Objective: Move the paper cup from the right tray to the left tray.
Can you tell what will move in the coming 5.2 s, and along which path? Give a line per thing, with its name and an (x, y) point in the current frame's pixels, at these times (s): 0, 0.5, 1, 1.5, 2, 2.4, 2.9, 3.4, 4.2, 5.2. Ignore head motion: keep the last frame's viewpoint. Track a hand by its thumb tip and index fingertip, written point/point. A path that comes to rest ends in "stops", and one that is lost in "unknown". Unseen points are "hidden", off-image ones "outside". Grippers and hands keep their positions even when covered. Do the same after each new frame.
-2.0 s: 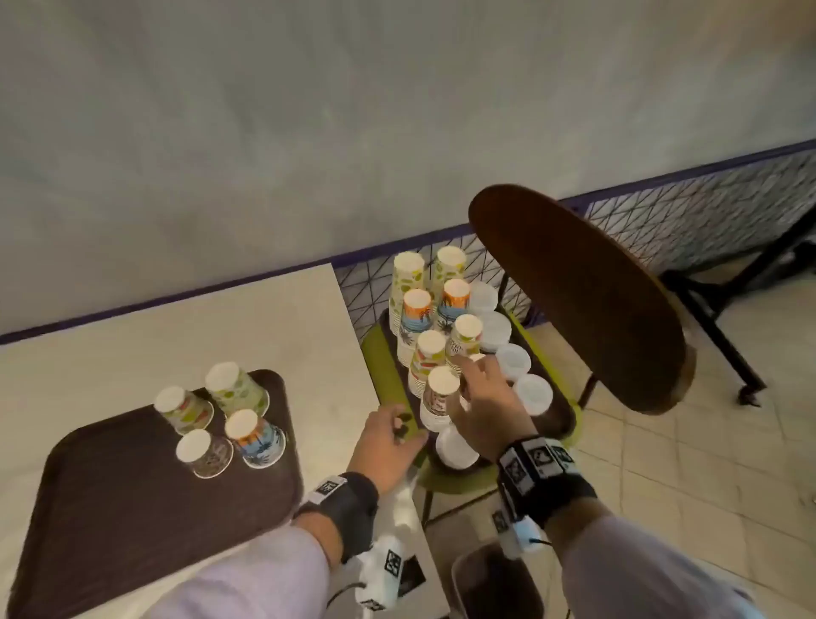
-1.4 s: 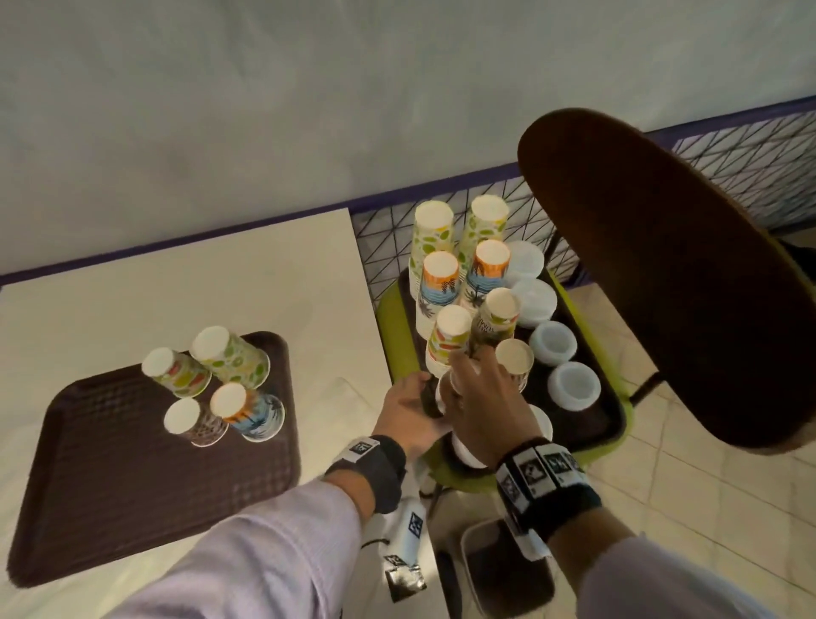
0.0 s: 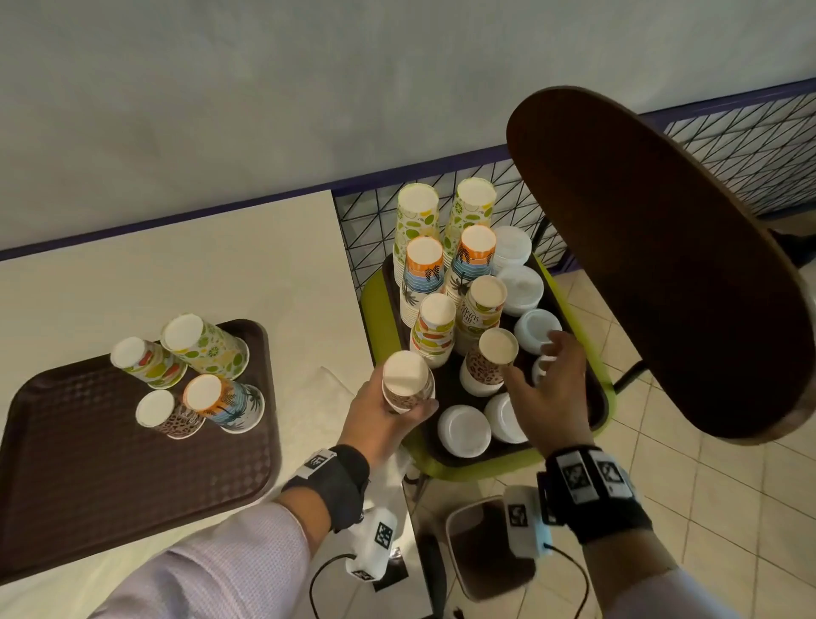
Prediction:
leopard-print paper cup stack: (407, 382) (391, 385) (347, 361) (291, 290) (284, 277) stops
leopard-print paper cup stack: (490, 361) (488, 358) (485, 369) (410, 363) (401, 318) (368, 324) (311, 309) (317, 316) stops
colorful fruit-print paper cup stack: (433, 328) (433, 328) (433, 328) (433, 328) (433, 328) (433, 328) (433, 328) (425, 330) (444, 353) (367, 355)
left hand: (437, 405)/(410, 366) (415, 409)/(391, 377) (378, 375)/(348, 352) (322, 298)/(288, 301) (332, 312)/(272, 320) (390, 391)/(356, 314) (346, 331)/(315, 306) (347, 329)/(311, 314) (463, 383)/(425, 323) (395, 365)/(371, 346)
right hand: (505, 366)/(546, 335) (461, 377)/(494, 339) (467, 393)/(488, 344) (386, 399)/(412, 342) (375, 352)/(400, 308) (355, 354)/(381, 303) (392, 328)/(401, 292) (427, 345)/(421, 301) (463, 380)/(460, 347) (451, 332)/(485, 303)

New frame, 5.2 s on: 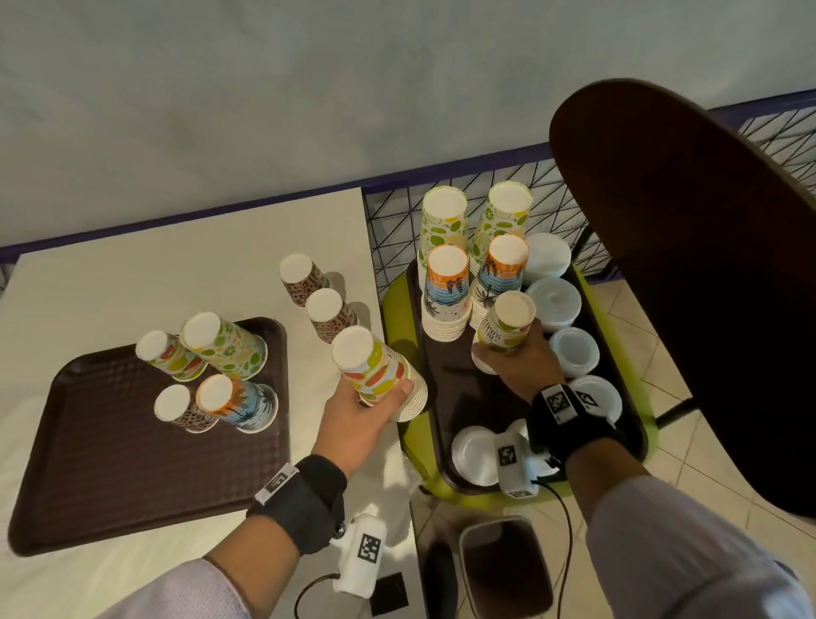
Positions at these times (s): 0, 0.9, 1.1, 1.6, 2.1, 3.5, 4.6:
colorful fruit-print paper cup stack: (376, 371) (297, 352) (305, 354) (305, 363) stops
fruit-print paper cup stack with lettering: (505, 327) (488, 350) (476, 352) (458, 346) (381, 365) (331, 410) (331, 410)
orange and blue palm-print cup stack: (446, 291) (446, 291) (446, 291) (446, 291) (446, 291) (435, 300) (480, 351)
left hand: (405, 385)/(385, 358) (331, 360)/(292, 342) (336, 366)/(298, 350) (339, 406)/(294, 392) (397, 425)/(374, 368) (381, 495)/(345, 510) (497, 386)/(459, 320)
right hand: (473, 348)/(513, 318) (465, 378)/(496, 329) (453, 384)/(482, 334) (424, 380)/(448, 330) (363, 408)/(380, 362) (432, 291)/(439, 252) (492, 353)/(495, 301)

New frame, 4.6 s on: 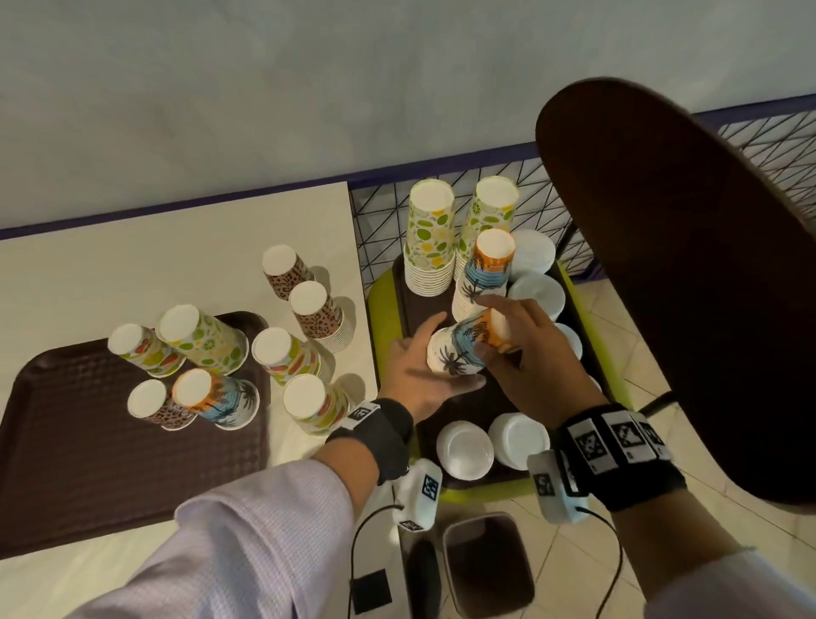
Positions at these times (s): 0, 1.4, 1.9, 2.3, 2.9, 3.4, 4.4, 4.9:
orange and blue palm-print cup stack: (467, 345) (385, 327) (385, 387) (258, 529) (257, 485) (245, 494) stops
orange and blue palm-print cup stack: (485, 271) (457, 286) (506, 281) (482, 389) (366, 512) (341, 540) (303, 562) (304, 557)
left hand: (483, 380)/(446, 314) (430, 353)/(394, 321) (435, 429)/(403, 378) (327, 560)/(308, 502) (306, 510)/(276, 451) (292, 579)/(254, 563) (304, 604)/(284, 595) outside
right hand: (479, 346)/(482, 294) (442, 328)/(475, 276) (470, 314)/(516, 268) (429, 423)/(478, 371) (333, 546)/(387, 471) (306, 571)/(360, 493) (310, 598)/(343, 495) (522, 500)/(499, 486)

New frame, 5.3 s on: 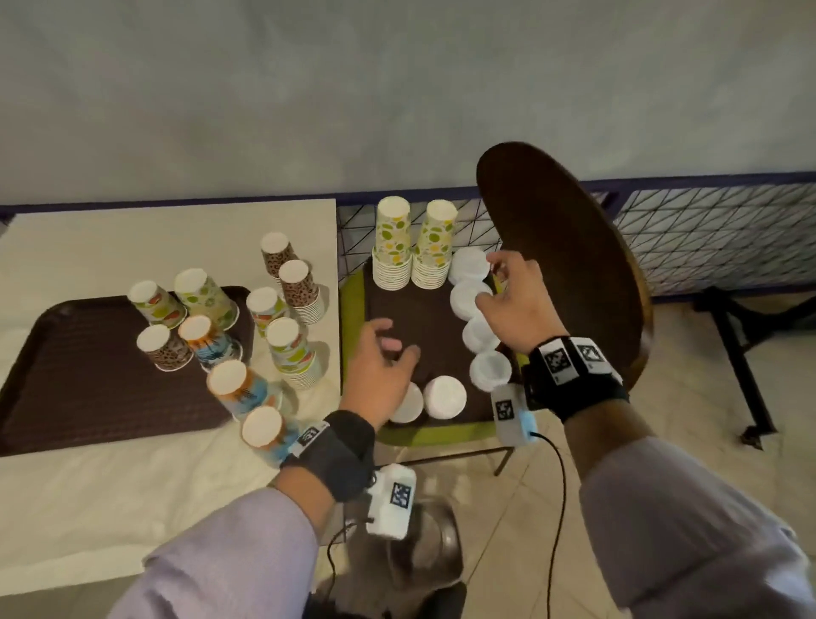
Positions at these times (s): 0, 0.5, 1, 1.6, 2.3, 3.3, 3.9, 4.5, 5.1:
tall lime-print paper cup stack: (391, 243) (391, 243) (395, 237) (392, 259) (394, 252) (380, 221) (325, 276) (52, 480) (141, 441)
tall lime-print paper cup stack: (435, 244) (435, 244) (435, 244) (436, 252) (432, 293) (456, 258) (509, 276) (345, 479) (174, 492)
left hand: (415, 345)/(395, 323) (411, 274)/(361, 249) (413, 248)/(385, 229) (413, 282)/(385, 265) (409, 285)/(377, 263) (404, 251)/(365, 235) (380, 353)/(325, 283) (108, 536)/(86, 460) (175, 477)/(140, 433)
right hand: (482, 295)/(489, 256) (449, 272)/(457, 228) (447, 259)/(463, 216) (430, 246)/(438, 220) (413, 308)/(439, 275) (429, 285)/(461, 261) (461, 331)/(494, 281) (300, 557)/(321, 502) (148, 541)/(207, 466)

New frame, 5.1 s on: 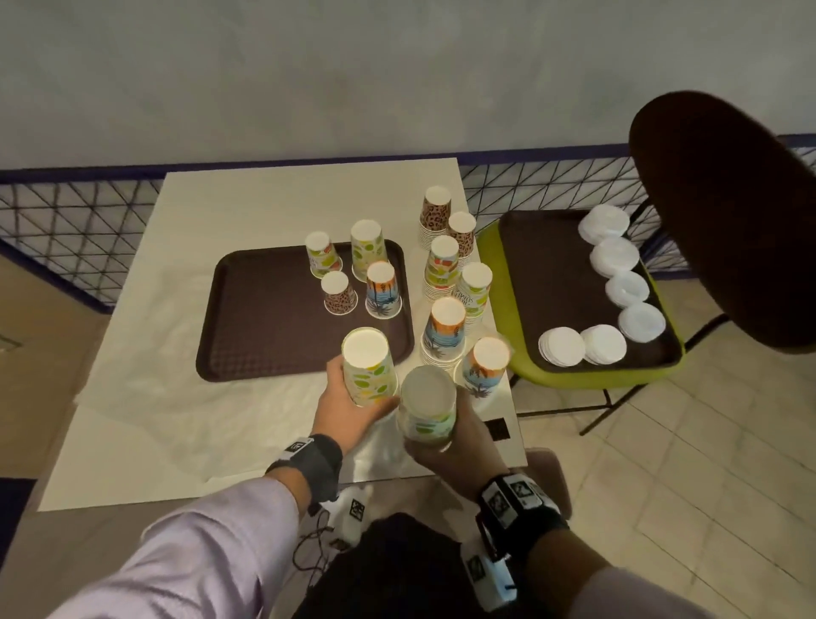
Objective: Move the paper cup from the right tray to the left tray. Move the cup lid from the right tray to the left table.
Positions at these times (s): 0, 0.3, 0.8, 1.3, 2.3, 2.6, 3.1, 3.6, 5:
stack of white cup lids: (561, 346) (561, 346) (561, 346) (561, 346) (561, 346) (565, 344) (559, 347) (556, 327) (186, 290)
stack of white cup lids: (603, 343) (603, 343) (603, 343) (603, 343) (603, 343) (596, 343) (588, 347) (587, 341) (351, 242)
left hand: (397, 400)/(356, 362) (395, 409)/(359, 374) (386, 474)/(362, 484) (550, 472)/(545, 453) (602, 357)/(568, 317) (590, 356)/(565, 320) (588, 363)/(557, 328) (598, 342)/(569, 308) (193, 287)/(150, 257)
right hand: (405, 446)/(435, 389) (398, 436)/(433, 397) (407, 445)/(446, 397) (566, 440)/(569, 431) (598, 359)/(601, 315) (592, 356)/(587, 320) (582, 364)/(582, 330) (582, 359)/(588, 327) (351, 242)/(338, 212)

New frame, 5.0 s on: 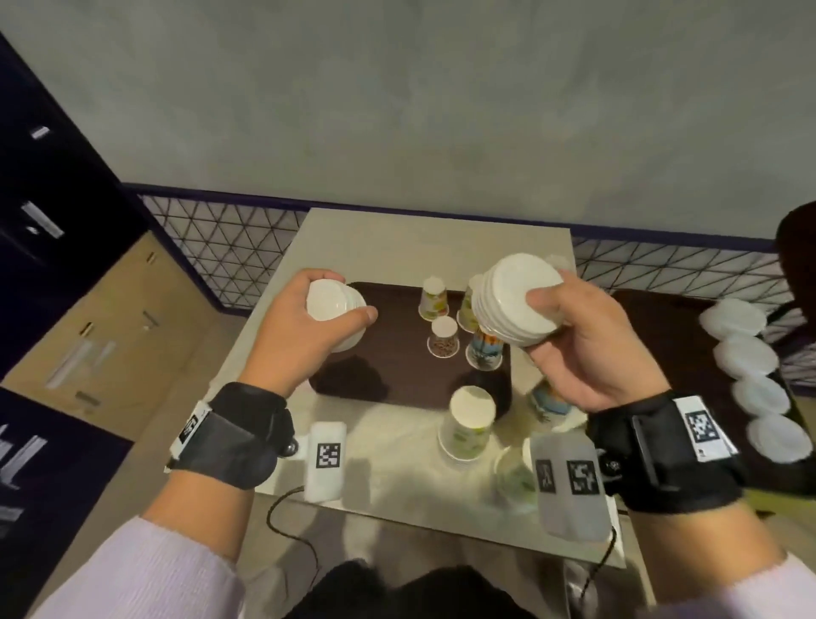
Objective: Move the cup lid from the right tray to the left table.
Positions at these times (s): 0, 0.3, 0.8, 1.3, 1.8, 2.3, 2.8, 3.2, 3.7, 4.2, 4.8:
stack of white cup lids: (334, 310) (266, 333) (272, 369) (277, 395) (269, 401) (262, 408) (262, 408) (262, 408) (262, 408) hidden hidden
stack of white cup lids: (519, 299) (396, 304) (308, 353) (294, 380) (282, 404) (293, 415) (288, 415) hidden hidden hidden hidden
left hand: (369, 312)/(339, 281) (291, 314)/(264, 317) (257, 371)/(258, 381) (237, 370)/(243, 361) (242, 386)/(234, 358) (292, 431)/(291, 391) (297, 434)/(290, 376) (337, 352)/(331, 324) outside outside (766, 437)/(737, 423)
right hand: (525, 300)/(507, 271) (395, 311)/(398, 263) (300, 349)/(305, 330) (287, 374)/(290, 363) (278, 398)/(281, 382) (280, 398)/(287, 392) (303, 376)/(296, 370) (421, 350)/(416, 353) outside outside (794, 430)/(812, 415)

